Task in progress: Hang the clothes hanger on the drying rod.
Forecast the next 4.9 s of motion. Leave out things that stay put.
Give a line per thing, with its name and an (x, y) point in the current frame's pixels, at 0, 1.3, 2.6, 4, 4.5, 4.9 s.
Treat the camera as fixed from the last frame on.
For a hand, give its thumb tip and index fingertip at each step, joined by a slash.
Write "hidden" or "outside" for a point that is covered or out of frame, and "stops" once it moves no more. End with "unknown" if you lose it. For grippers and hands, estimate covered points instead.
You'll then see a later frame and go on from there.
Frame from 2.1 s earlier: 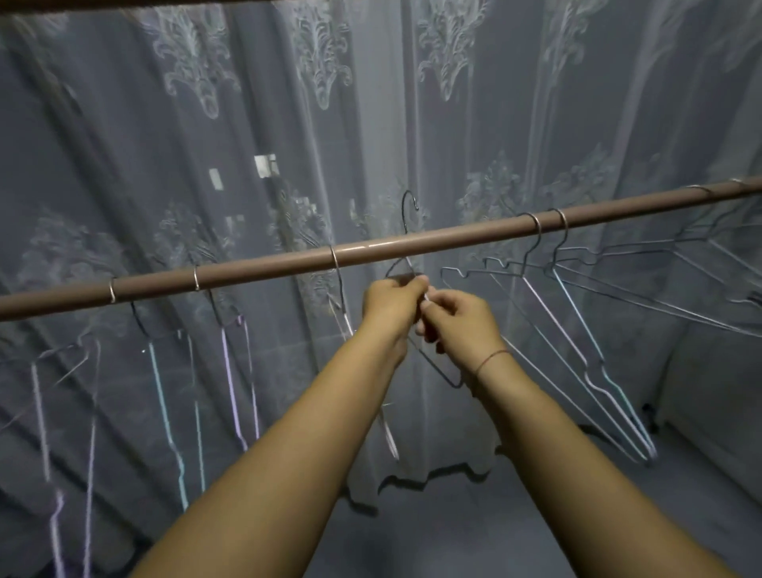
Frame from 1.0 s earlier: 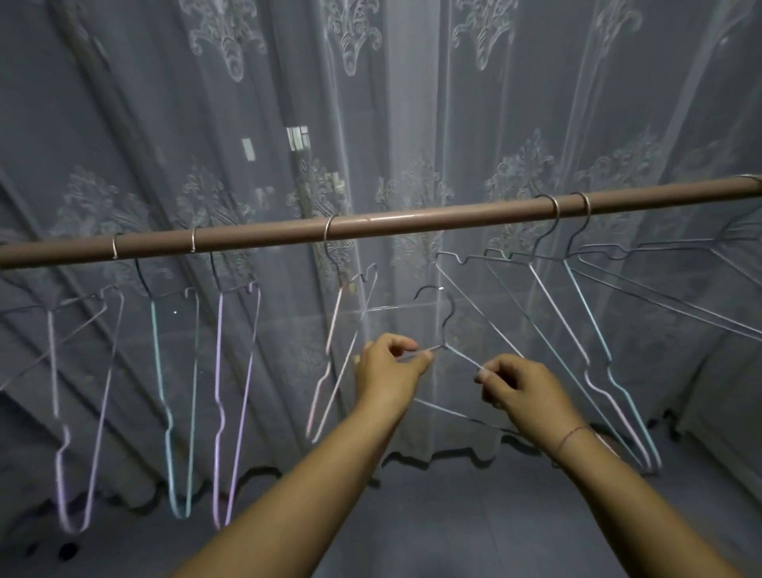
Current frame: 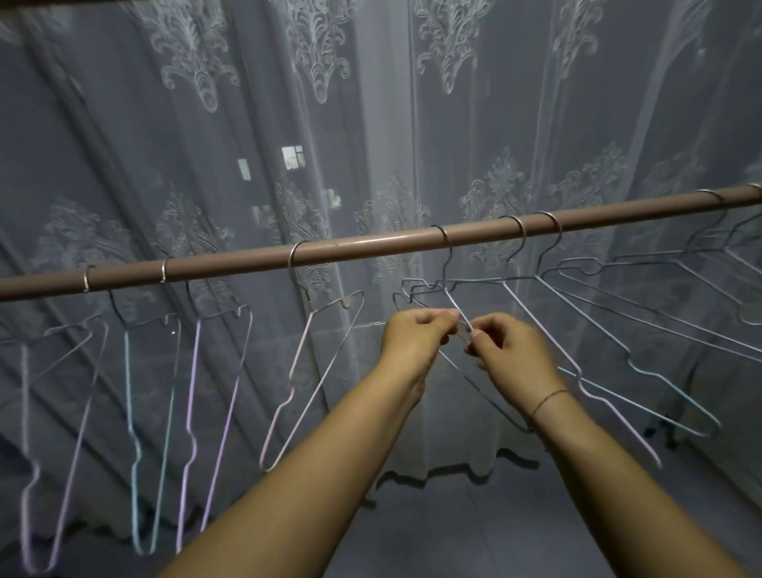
pale blue-grey wire hanger: (458, 340) (441, 339) stops
purple wire hanger: (212, 417) (213, 409) (268, 467) (276, 413) (157, 408) (157, 408)
teal wire hanger: (149, 423) (149, 423) (149, 423) (149, 423) (127, 436) (145, 440)
left hand: (457, 310)/(464, 315) (187, 336)/(189, 332) (240, 428)/(229, 427) (226, 316)/(231, 330) (99, 335)/(108, 337) (111, 347)/(109, 348)
right hand: (473, 327)/(465, 328) (183, 381)/(167, 369) (270, 452)/(272, 461) (245, 348)/(235, 338) (57, 425)/(72, 380) (59, 402)/(52, 390)

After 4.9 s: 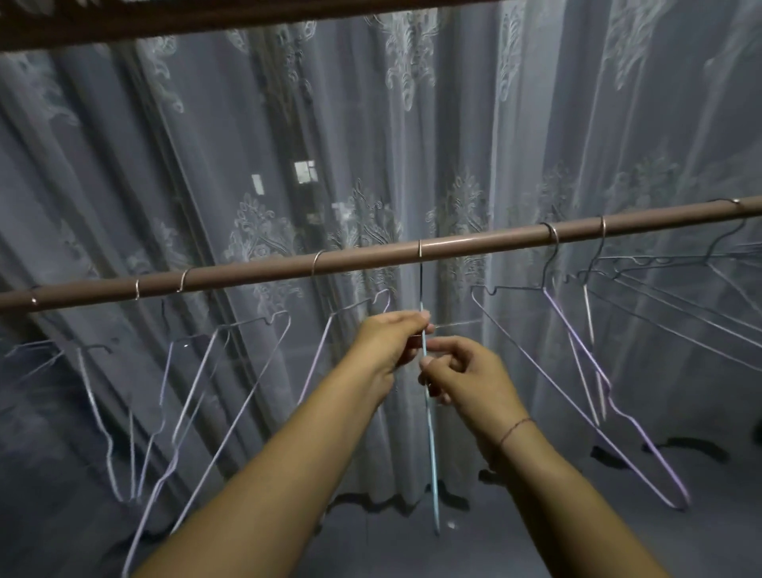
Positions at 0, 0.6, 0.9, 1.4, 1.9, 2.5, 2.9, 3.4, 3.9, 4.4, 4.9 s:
teal wire hanger: (429, 405) (416, 427) (411, 428) (451, 433) (509, 417) (524, 395) (503, 373) (501, 340) stops
pale lilac wire hanger: (205, 417) (205, 417) (205, 417) (205, 417) (205, 417) (205, 417) (205, 417) (205, 417) (203, 430) (220, 429) (243, 456)
left hand: (427, 313)/(432, 313) (434, 359)/(435, 361) (416, 393)/(425, 389) (425, 387)/(423, 386) (486, 340)/(493, 344) (487, 301)/(495, 305) (447, 289)/(454, 291) (264, 324)/(268, 313) (186, 344)/(199, 330) (210, 337)/(229, 332) (244, 361)/(243, 360)
right hand: (421, 358)/(417, 346) (463, 362)/(452, 338) (448, 399)/(438, 363) (460, 403)/(462, 412) (495, 357)/(477, 355) (492, 325)/(473, 316) (493, 331)/(488, 310) (380, 358)/(371, 319) (195, 395)/(203, 368) (198, 390)/(176, 384) (267, 387)/(258, 383)

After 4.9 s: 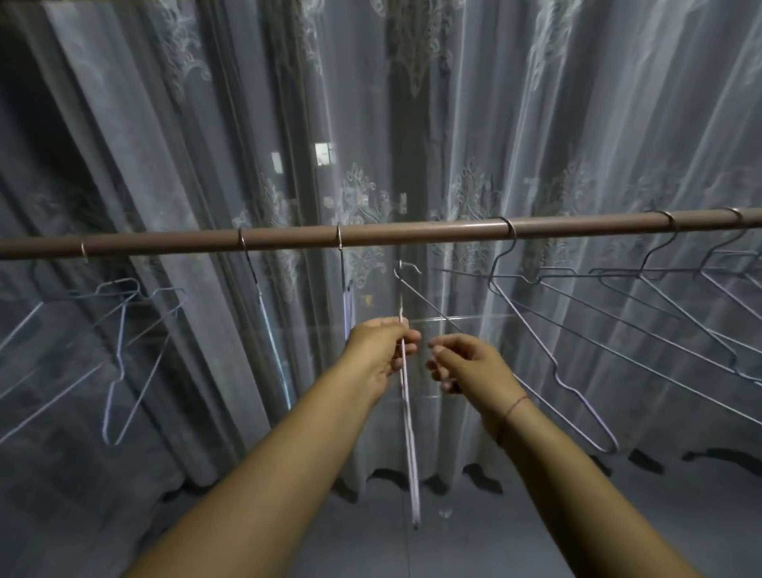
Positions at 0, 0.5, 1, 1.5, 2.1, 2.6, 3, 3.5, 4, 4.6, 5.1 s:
pale lilac wire hanger: (408, 411) (414, 414) (463, 412) (490, 407) (462, 383) (444, 365) stops
periwinkle wire hanger: (349, 322) (349, 322) (349, 322) (349, 322) (349, 322) (349, 322) (289, 345) (279, 335) (299, 405) (359, 413) (397, 342)
left hand: (407, 322)/(413, 320) (394, 392)/(411, 392) (446, 368)/(448, 385) (455, 289)/(468, 295) (418, 289)/(424, 291) (309, 282)/(313, 273) (311, 310)/(325, 308) (330, 280)/(331, 286) (345, 364)/(341, 365) (350, 360)/(345, 363) (389, 286)/(392, 293)
right hand: (433, 348)/(424, 343) (428, 387)/(423, 383) (471, 390)/(461, 402) (464, 317)/(445, 316) (448, 313)/(438, 316) (387, 324)/(382, 298) (320, 330)/(323, 327) (323, 303)/(311, 307) (372, 362)/(367, 351) (383, 396)/(369, 396) (393, 307)/(378, 298)

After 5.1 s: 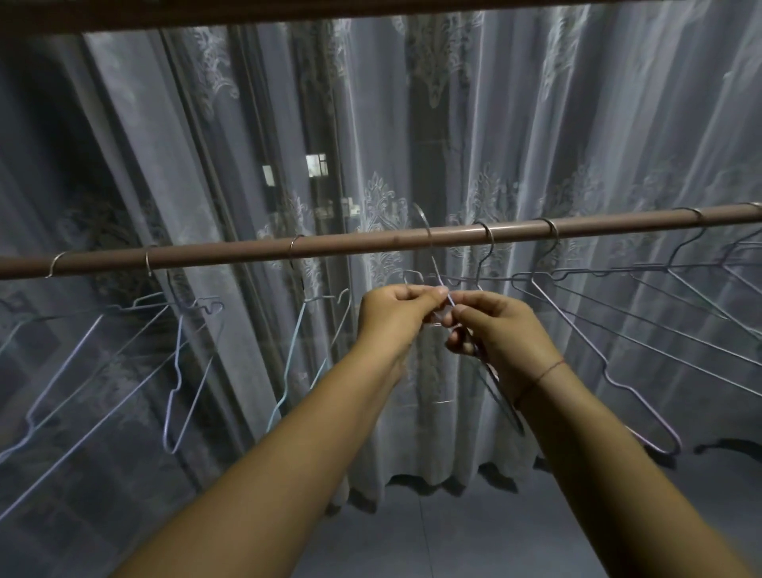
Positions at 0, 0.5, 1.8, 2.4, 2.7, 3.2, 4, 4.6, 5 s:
periwinkle wire hanger: (464, 340) (448, 357) (416, 343) stops
blue-violet wire hanger: (188, 372) (188, 372) (188, 372) (189, 368) (205, 355) (232, 365) (244, 372) (250, 367) (250, 345)
left hand: (444, 288)/(446, 295) (437, 305)/(437, 312) (145, 318)/(154, 312) (191, 315)/(199, 305) (206, 298)/(213, 288) (206, 366)/(220, 354) (216, 339)/(231, 353) (242, 323)/(249, 338) (247, 303)/(255, 317)
right hand: (451, 308)/(438, 300) (436, 324)/(423, 317) (173, 371)/(184, 340) (170, 355)/(156, 350) (189, 332)/(169, 330) (236, 354)/(240, 330) (253, 376)/(242, 381) (257, 361)/(231, 348) (251, 333)/(242, 318)

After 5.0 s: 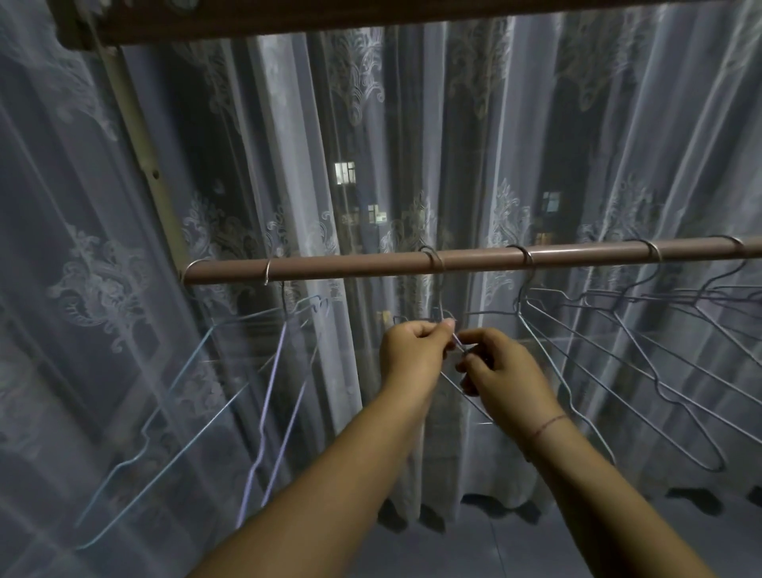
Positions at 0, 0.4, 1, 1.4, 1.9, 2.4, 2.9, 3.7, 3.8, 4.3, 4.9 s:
blue-violet wire hanger: (458, 364) (426, 390) (337, 406) stops
lavender wire hanger: (280, 405) (280, 405) (280, 405) (280, 405) (239, 427) (255, 399) (289, 443) (349, 531) (350, 535) (315, 495) (306, 429)
left hand: (451, 317)/(461, 334) (412, 322)/(419, 332) (363, 348)/(370, 343) (247, 333)/(260, 318) (279, 323)/(290, 320) (289, 318)/(298, 314) (292, 434)/(309, 421) (317, 466)/(330, 482) (336, 460)/(350, 481) (323, 395)/(335, 392) (313, 329)/(322, 327)
right hand: (467, 351)/(451, 335) (458, 352)/(456, 313) (363, 374)/(362, 337) (271, 399)/(277, 374) (272, 373)/(250, 363) (293, 366)/(285, 358) (345, 406)/(338, 381) (359, 505)/(349, 516) (353, 502)/(341, 511) (321, 435)/(308, 444) (305, 354)/(296, 365)

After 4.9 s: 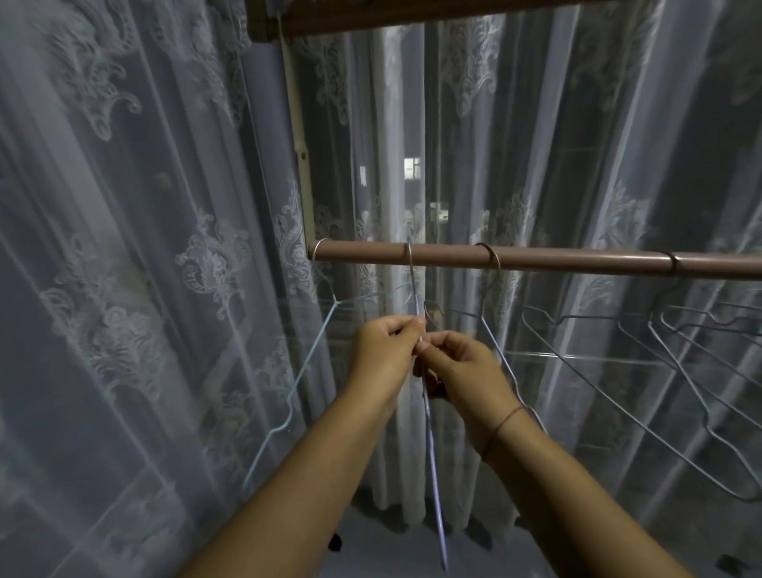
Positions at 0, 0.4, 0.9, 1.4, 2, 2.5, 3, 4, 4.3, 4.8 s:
light blue wire hanger: (655, 393) (655, 393) (655, 393) (655, 393) (655, 393) (655, 393) (655, 393) (597, 388) (616, 388) (690, 400)
blue-violet wire hanger: (500, 364) (500, 364) (500, 364) (500, 364) (500, 364) (502, 373) (536, 384) (528, 392) stops
lavender wire hanger: (429, 411) (426, 416) (420, 412) (423, 413) (426, 411) (408, 348) stops
turquoise wire hanger: (316, 364) (316, 364) (332, 397) (317, 404) (315, 392) (322, 390) (325, 395) (343, 368) (343, 368) hidden
left hand: (420, 316)/(428, 315) (314, 301)/(305, 284) (327, 341)/(335, 344) (316, 339)/(325, 345) (309, 339)/(317, 340) (311, 343)/(321, 342) (317, 339)/(311, 331) (496, 355)/(501, 347) (534, 351)/(539, 341) outside
right hand: (416, 340)/(403, 349) (419, 348)/(403, 348) (415, 346)/(399, 346) (415, 344)/(401, 346) (422, 348)/(409, 346) (488, 354)/(488, 359) (515, 356)/(512, 374) (598, 349)/(589, 361) (650, 355)/(642, 351) outside

